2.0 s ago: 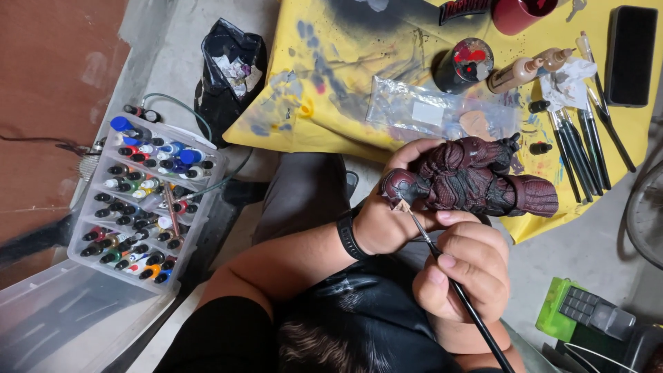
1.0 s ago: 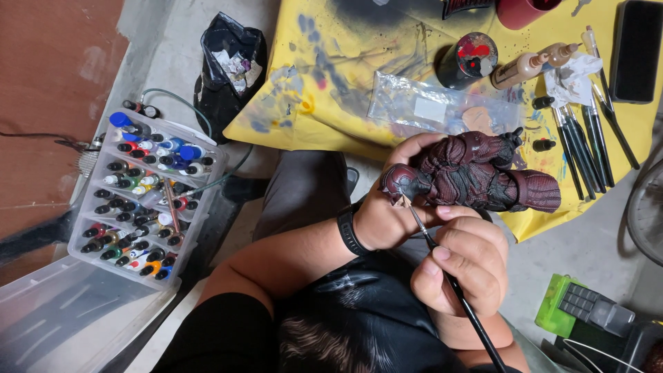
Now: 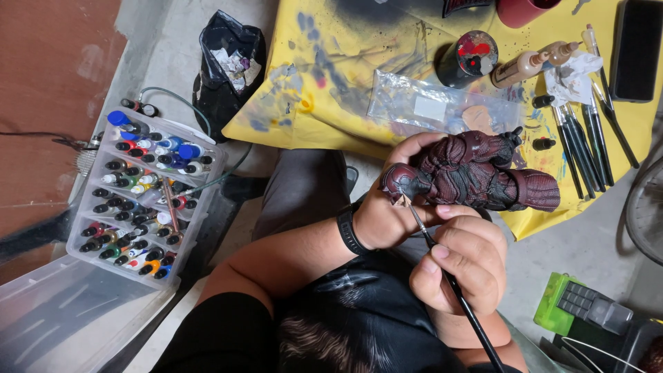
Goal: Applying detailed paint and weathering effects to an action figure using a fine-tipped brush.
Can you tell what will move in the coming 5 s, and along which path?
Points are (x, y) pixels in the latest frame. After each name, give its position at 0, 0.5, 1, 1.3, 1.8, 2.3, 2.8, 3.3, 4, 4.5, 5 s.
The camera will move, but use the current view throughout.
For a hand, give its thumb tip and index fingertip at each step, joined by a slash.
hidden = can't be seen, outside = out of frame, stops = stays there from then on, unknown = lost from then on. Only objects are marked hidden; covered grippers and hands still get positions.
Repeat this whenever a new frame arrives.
fine-tipped black paintbrush: (455, 286) (454, 285) (454, 285) (454, 285) (457, 287) (454, 284) (456, 284) (457, 283) (461, 281) (477, 270) (474, 272)
right hand: (429, 262)/(441, 254) (428, 260)/(440, 252) (429, 260)/(441, 253) (429, 260)/(441, 253) (431, 264)/(444, 255) (428, 261)/(441, 252) (428, 260)/(440, 252) (428, 260)/(440, 252) (434, 260)/(446, 251) (456, 251)/(464, 243) (447, 249)/(455, 241)

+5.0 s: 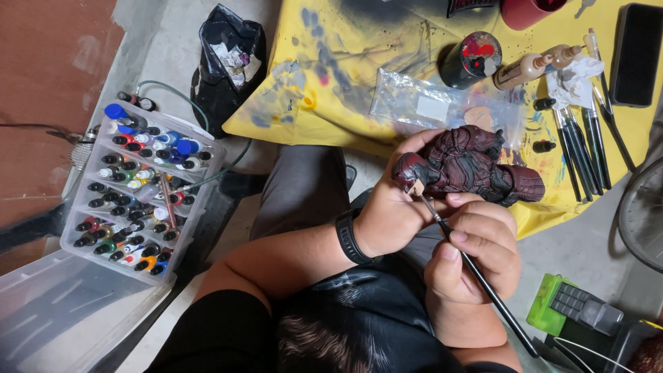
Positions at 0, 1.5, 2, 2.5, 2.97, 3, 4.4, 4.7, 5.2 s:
dark red action figure: (465, 168) (470, 172) (470, 173) (469, 174) (470, 172) (470, 172) (450, 175) (449, 174) (421, 205)
fine-tipped black paintbrush: (477, 273) (474, 272) (482, 281) (475, 275) (481, 281) (477, 277) (499, 257) (499, 257) (531, 197)
left hand: (460, 205)/(439, 135) (461, 208)/(443, 134) (460, 208)/(443, 139) (461, 208)/(443, 138) (460, 208)/(444, 138) (460, 208)/(444, 138) (479, 206)/(464, 135) (477, 205)/(465, 136) (426, 226)/(423, 185)
right hand: (450, 249)/(458, 242) (448, 250)/(457, 241) (455, 255)/(460, 247) (449, 252)/(456, 245) (451, 253)/(457, 246) (449, 252)/(456, 245) (478, 237)/(486, 229) (474, 238)/(488, 230) (512, 173)/(517, 175)

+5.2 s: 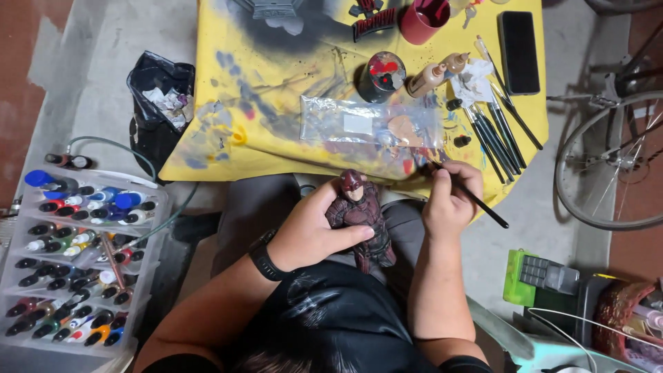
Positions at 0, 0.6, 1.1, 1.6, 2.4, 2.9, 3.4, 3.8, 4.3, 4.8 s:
fine-tipped black paintbrush: (462, 188) (451, 187) (433, 260) (430, 274) (424, 273) stops
left hand: (369, 234)/(361, 196) (368, 228)/(359, 194) (373, 240)/(372, 189) (371, 248)/(377, 188) stops
right hand: (441, 169)/(446, 170) (432, 167)/(434, 167) (412, 248)/(418, 242) (403, 260)/(413, 254) (395, 258)/(406, 251) stops

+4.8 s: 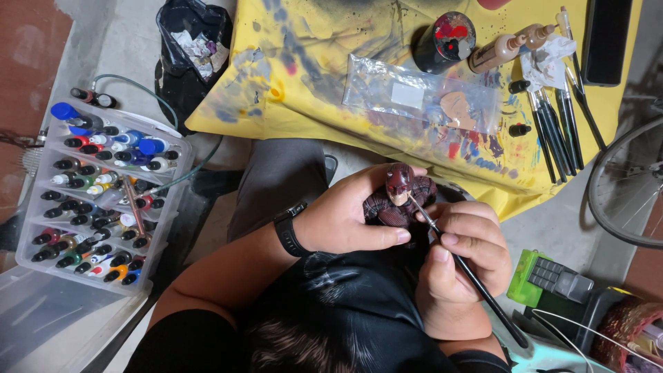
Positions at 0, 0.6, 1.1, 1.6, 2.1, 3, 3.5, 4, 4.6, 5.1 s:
dark red action figure: (400, 203) (400, 202) (401, 202) (400, 202) (391, 196) (390, 182) stops
fine-tipped black paintbrush: (467, 270) (468, 272) (470, 271) (471, 272) (495, 177) (466, 254) (466, 240) (454, 248) (447, 241) (438, 238)
left hand: (407, 233)/(423, 169) (406, 233)/(422, 169) (408, 231)/(424, 169) (406, 232)/(422, 169) (400, 214)/(396, 174) (408, 203)/(392, 164) (416, 203)/(411, 153) (414, 201)/(399, 170) (403, 202)/(383, 167) (407, 204)/(382, 164)
right hand: (440, 248)/(451, 244) (438, 251)/(450, 244) (440, 248)/(450, 242) (440, 248)/(450, 243) (478, 151)/(483, 154) (441, 235)/(450, 227) (439, 220)/(449, 212) (427, 224)/(437, 219) (419, 216)/(429, 210) (411, 216)/(421, 208)

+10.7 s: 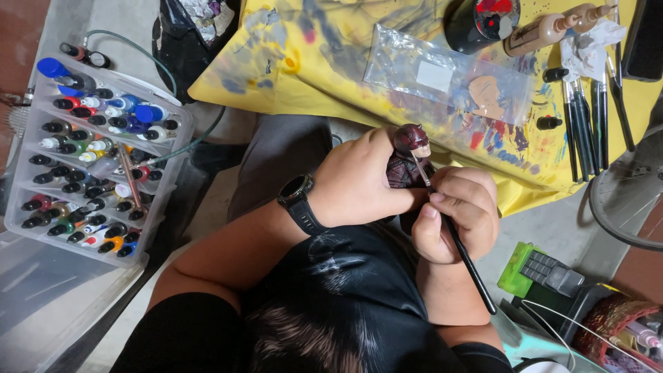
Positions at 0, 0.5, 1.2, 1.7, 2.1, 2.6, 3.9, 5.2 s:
dark red action figure: (408, 172) (408, 173) (408, 174) (408, 174) (407, 174) (408, 174) (382, 176) (152, 41)
fine-tipped black paintbrush: (454, 234) (454, 234) (458, 238) (453, 235) (458, 239) (453, 236) (530, 234) (467, 193)
left hand: (429, 195)/(402, 151) (428, 197)/(403, 153) (430, 197)/(403, 153) (427, 198)/(403, 153) (425, 197)/(403, 153) (431, 197)/(404, 152) (387, 196)/(388, 147) (182, 67)/outside
right hand: (426, 209)/(434, 199) (426, 209)/(434, 199) (431, 214)/(438, 204) (425, 210)/(434, 201) (431, 217)/(438, 209) (427, 211)/(434, 201) (521, 204)/(536, 213) (465, 195)/(470, 194)

